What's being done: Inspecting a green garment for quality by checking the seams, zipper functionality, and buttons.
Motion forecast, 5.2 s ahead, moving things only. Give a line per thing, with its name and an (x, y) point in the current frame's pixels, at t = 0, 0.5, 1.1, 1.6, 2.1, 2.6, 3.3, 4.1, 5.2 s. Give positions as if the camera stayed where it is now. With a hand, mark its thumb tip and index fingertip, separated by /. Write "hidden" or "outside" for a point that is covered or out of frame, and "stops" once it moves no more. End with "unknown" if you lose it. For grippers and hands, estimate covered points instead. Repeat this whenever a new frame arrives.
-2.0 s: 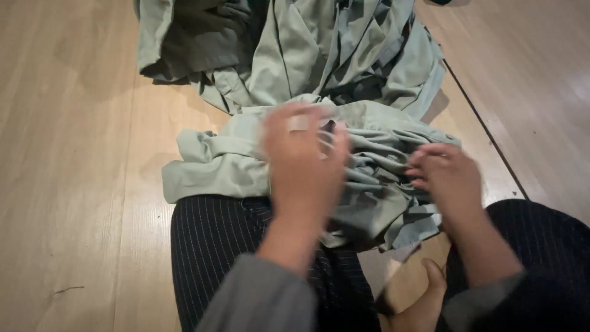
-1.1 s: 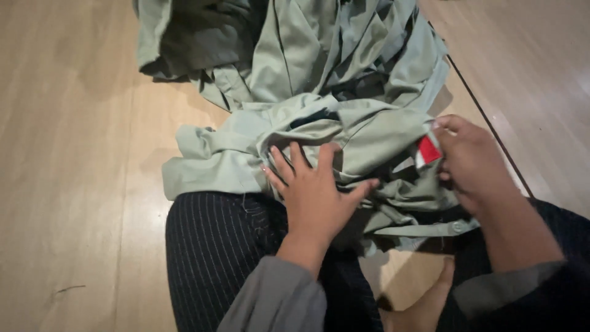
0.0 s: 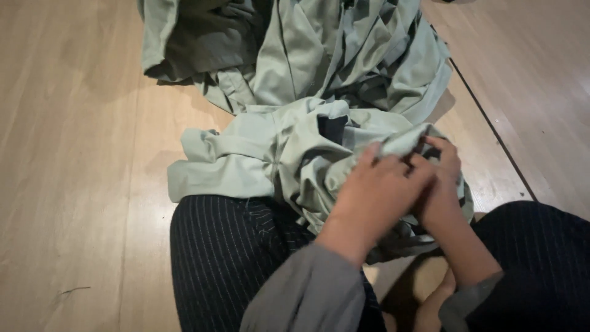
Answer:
green button-up shirt with red-and-white patch: (336, 171) (352, 178) (339, 176) (338, 177) (333, 175) (333, 175) (336, 176) (334, 176) (331, 179)
left hand: (405, 187)/(419, 167) (341, 171)/(341, 168) (302, 138)/(295, 155) (331, 156)/(324, 164) (357, 184)/(335, 155) (304, 182)/(312, 170) (349, 195)/(337, 183) (306, 208)/(328, 203) (340, 216)/(317, 176)
right hand: (427, 147)/(426, 140) (385, 199)/(384, 191) (421, 178)/(417, 169) (359, 179)/(352, 168) (363, 159)/(366, 158) (394, 150)/(395, 138) (378, 177)/(375, 169) (359, 199)/(366, 191) (395, 178)/(390, 171)

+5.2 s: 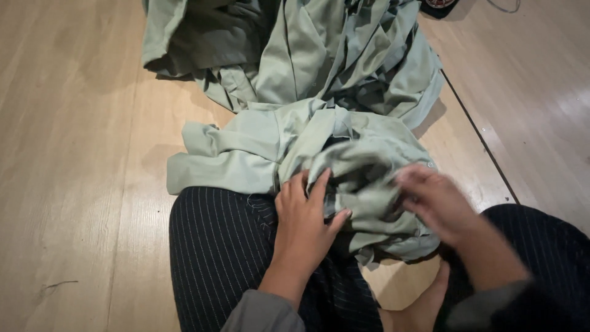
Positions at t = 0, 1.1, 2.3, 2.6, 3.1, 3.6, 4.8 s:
green button-up shirt with red-and-white patch: (336, 175) (336, 176) (326, 178) (326, 177) (322, 176) (321, 178) (327, 183)
left hand: (345, 211)/(324, 171) (267, 165)/(271, 174) (253, 170)/(259, 166) (249, 171)/(257, 140) (297, 159)/(265, 144) (430, 218)/(436, 242) (225, 169)/(219, 159)
right hand: (398, 178)/(393, 171) (423, 191)/(427, 195) (377, 202)/(412, 184) (381, 183)/(406, 167) (365, 168)/(374, 144) (379, 176)/(378, 141) (419, 159)/(419, 156)

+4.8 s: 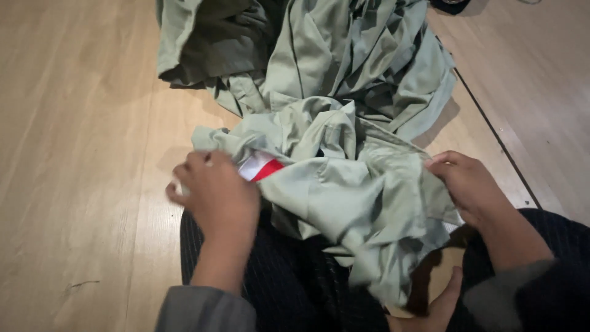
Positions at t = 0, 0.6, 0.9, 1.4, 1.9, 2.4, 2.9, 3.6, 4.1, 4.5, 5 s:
green button-up shirt with red-and-white patch: (332, 189) (353, 201) (356, 205) (343, 193) (349, 157) (330, 173) (335, 183) (335, 159) (321, 167) (334, 179) (344, 185)
left hand: (231, 177)/(225, 167) (345, 166)/(340, 163) (358, 159)/(347, 146) (256, 120)/(264, 106) (279, 49)/(276, 32) (224, 100)/(208, 73) (308, 177)/(315, 146) (307, 57)/(306, 26) (280, 35)/(265, 71) (195, 50)/(183, 74) (248, 86)/(196, 60)
right hand: (428, 164)/(428, 160) (385, 175)/(384, 144) (366, 152)/(352, 133) (343, 140)/(351, 120) (390, 71)/(402, 44) (380, 137)/(369, 119) (385, 110)/(357, 102) (405, 127)/(417, 123) (354, 135)/(352, 135) (379, 122)/(387, 122) (385, 191)/(363, 155)

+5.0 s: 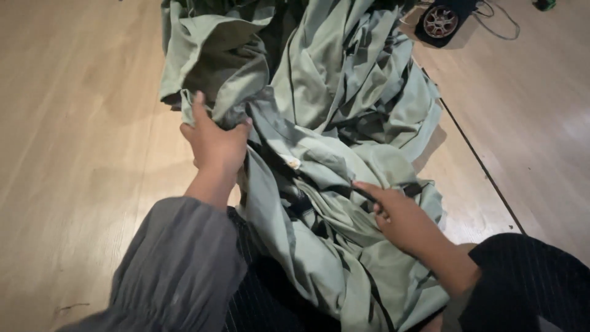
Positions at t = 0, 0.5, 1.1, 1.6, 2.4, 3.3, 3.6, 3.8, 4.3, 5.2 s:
green button-up shirt with red-and-white patch: (336, 212) (333, 207) (330, 213) (331, 203) (332, 220) (324, 226) (318, 220) (321, 198) (339, 225) (338, 227)
left hand: (247, 120)/(199, 95) (255, 148)/(237, 135) (277, 189)/(276, 182) (202, 144)/(195, 109) (318, 187)/(290, 177) (229, 156)/(219, 155) (189, 130)/(188, 122) (163, 41)/(156, 29) (269, 186)/(269, 175) (302, 205)/(297, 207)
right hand: (376, 217)/(355, 183) (391, 236)/(372, 231) (317, 196)/(336, 166) (438, 211)/(419, 183) (312, 194)/(315, 191) (363, 185)/(362, 146) (373, 164)/(361, 171) (408, 99)/(389, 121) (348, 189)/(385, 176) (307, 190)/(307, 189)

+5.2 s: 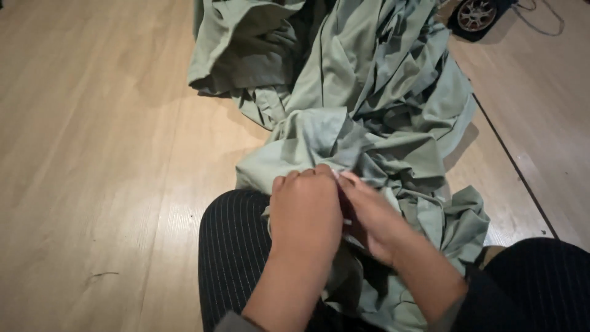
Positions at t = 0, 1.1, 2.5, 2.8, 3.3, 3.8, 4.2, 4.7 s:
green button-up shirt with red-and-white patch: (364, 212) (362, 191) (363, 197) (357, 198) (362, 204) (361, 205) (366, 218) (361, 213)
left hand: (329, 187)/(323, 189) (309, 184)/(291, 156) (245, 155)/(267, 136) (271, 215)/(269, 192) (336, 297)/(300, 293) (361, 251)/(351, 242) (351, 191)/(325, 175) (298, 178)/(289, 167)
right hand: (335, 172)/(333, 173) (448, 94)/(447, 92) (472, 106)/(475, 111) (465, 114)/(469, 120) (451, 120)/(457, 127) (410, 147)/(437, 128) (355, 218)/(348, 198) (390, 192)/(421, 165)

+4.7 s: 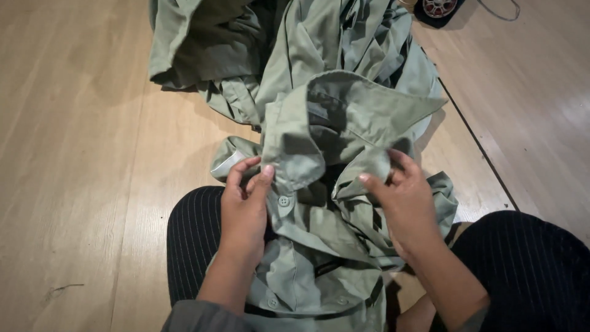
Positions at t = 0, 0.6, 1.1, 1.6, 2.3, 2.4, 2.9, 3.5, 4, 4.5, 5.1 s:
green button-up shirt with red-and-white patch: (332, 203) (326, 203) (314, 210) (320, 215) (329, 206) (331, 206) (340, 204) (339, 200) (335, 205) (336, 206) (329, 209)
left hand: (266, 172)/(257, 161) (260, 172)/(260, 163) (302, 184)/(294, 172) (326, 216)/(320, 183) (276, 148)/(264, 143) (345, 175)/(340, 155) (361, 179)/(349, 168) (358, 179)/(355, 176) (316, 167)/(321, 167) (318, 187)/(321, 176) (325, 186)/(326, 176)
right hand: (358, 179)/(388, 151) (362, 145)/(374, 143) (308, 190)/(312, 188) (329, 175)/(337, 177) (351, 160)/(356, 163) (337, 166)/(334, 162) (354, 182)/(354, 169) (368, 184)/(367, 182) (334, 184)/(342, 177) (340, 187)/(342, 186) (333, 189)/(342, 183)

